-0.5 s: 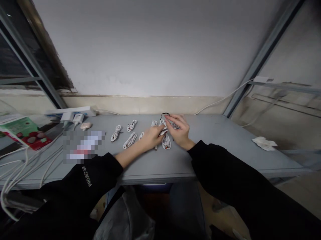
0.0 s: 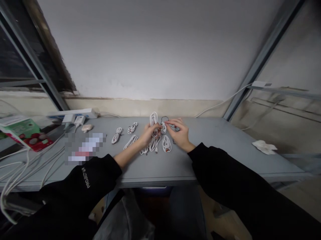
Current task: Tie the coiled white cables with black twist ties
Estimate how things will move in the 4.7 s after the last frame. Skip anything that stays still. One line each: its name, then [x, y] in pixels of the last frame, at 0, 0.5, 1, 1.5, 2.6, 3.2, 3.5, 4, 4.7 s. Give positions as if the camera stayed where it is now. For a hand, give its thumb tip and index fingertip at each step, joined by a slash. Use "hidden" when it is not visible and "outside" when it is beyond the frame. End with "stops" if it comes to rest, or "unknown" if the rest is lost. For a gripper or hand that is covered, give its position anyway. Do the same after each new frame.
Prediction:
coiled white cable: [154, 124] [154, 124] [155, 124] [157, 126] [159, 125] [159, 127] [158, 128] [160, 133] [160, 135]
black twist tie: [165, 118] [162, 125] [161, 125] [162, 128] hidden [157, 129] [156, 129] [158, 134] [158, 136]
left hand: [163, 125]/[160, 128] [162, 120]/[160, 128] [164, 122]/[160, 128] [161, 128]/[161, 129] [159, 116]/[156, 132] [160, 114]/[159, 135] [158, 114]/[157, 135] [163, 120]/[154, 140] [165, 123]/[160, 140]
right hand: [166, 124]/[164, 124] [165, 126]/[163, 125] [164, 123]/[163, 125] [164, 128]/[165, 130] [160, 128]/[161, 132] [158, 130]/[160, 130] [159, 131]/[159, 130] [161, 130]/[158, 130] [160, 136]/[162, 138]

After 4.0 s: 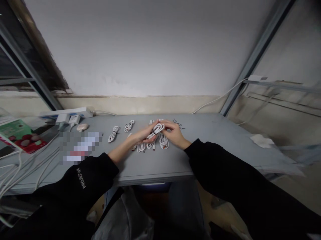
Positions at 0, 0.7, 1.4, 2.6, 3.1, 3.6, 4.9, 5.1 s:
left hand: [159, 117]/[151, 138] [161, 120]/[157, 137] [164, 120]/[160, 124] [164, 124]/[162, 125] [162, 122]/[161, 124] [160, 121]/[160, 124] [155, 123]/[159, 122] [154, 123]/[159, 126]
right hand: [157, 127]/[155, 127] [157, 134]/[159, 135] [157, 127]/[158, 130] [159, 126]/[164, 127] [158, 126]/[159, 125] [159, 124]/[158, 125] stops

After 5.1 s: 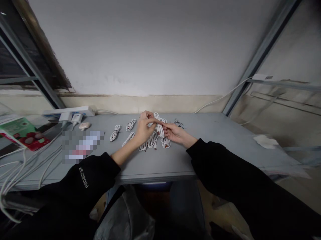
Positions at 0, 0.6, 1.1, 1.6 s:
left hand: [156, 122]/[161, 125] [162, 122]/[157, 112] [164, 122]/[158, 124] [163, 120]/[157, 124]

